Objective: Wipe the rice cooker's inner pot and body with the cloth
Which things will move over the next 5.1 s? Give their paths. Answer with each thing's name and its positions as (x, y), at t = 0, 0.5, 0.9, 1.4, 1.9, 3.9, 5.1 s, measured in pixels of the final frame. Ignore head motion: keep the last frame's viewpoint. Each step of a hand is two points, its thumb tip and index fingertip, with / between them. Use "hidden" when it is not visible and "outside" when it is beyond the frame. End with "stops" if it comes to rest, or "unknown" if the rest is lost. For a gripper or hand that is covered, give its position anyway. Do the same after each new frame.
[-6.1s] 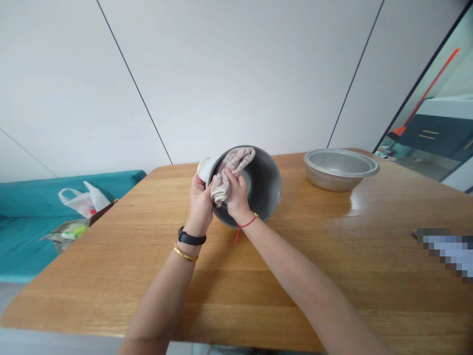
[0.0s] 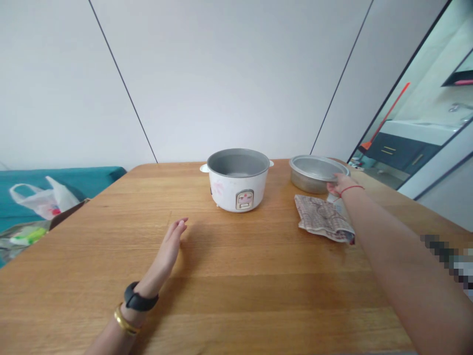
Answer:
silver metal inner pot: (317, 175) (305, 109) (238, 152) (312, 144) stops
left hand: (184, 220)/(189, 219) (192, 209)/(194, 207) (197, 163)/(204, 160) (204, 173)/(200, 169) (209, 188)/(206, 181) (263, 221)/(266, 214) unknown
right hand: (330, 163)/(330, 164) (330, 122)/(328, 119) (260, 151)/(266, 149) (284, 179)/(290, 173) (286, 222)/(290, 209) (295, 225)/(299, 210) (284, 214)/(288, 195)

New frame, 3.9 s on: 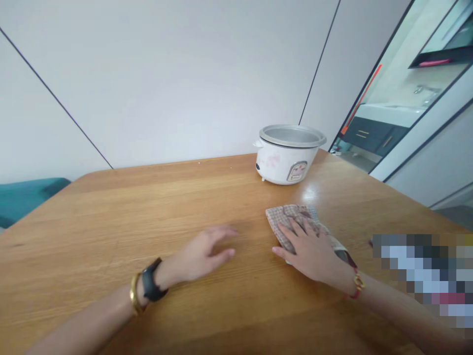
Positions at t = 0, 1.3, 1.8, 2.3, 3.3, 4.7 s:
right hand: (279, 239)/(283, 218) (265, 226)/(269, 203) (265, 227)/(268, 204) (265, 227)/(267, 204) (268, 224)/(266, 211) (268, 230)/(267, 225)

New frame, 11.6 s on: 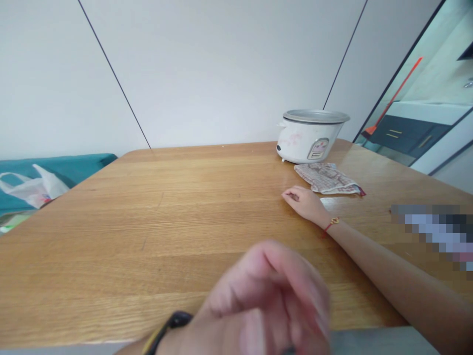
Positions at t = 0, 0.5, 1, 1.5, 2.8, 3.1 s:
left hand: (262, 307)/(276, 286) (190, 190)/(184, 193) (192, 196)/(185, 196) (193, 194)/(189, 199) (208, 207)/(205, 212) (208, 208)/(205, 213)

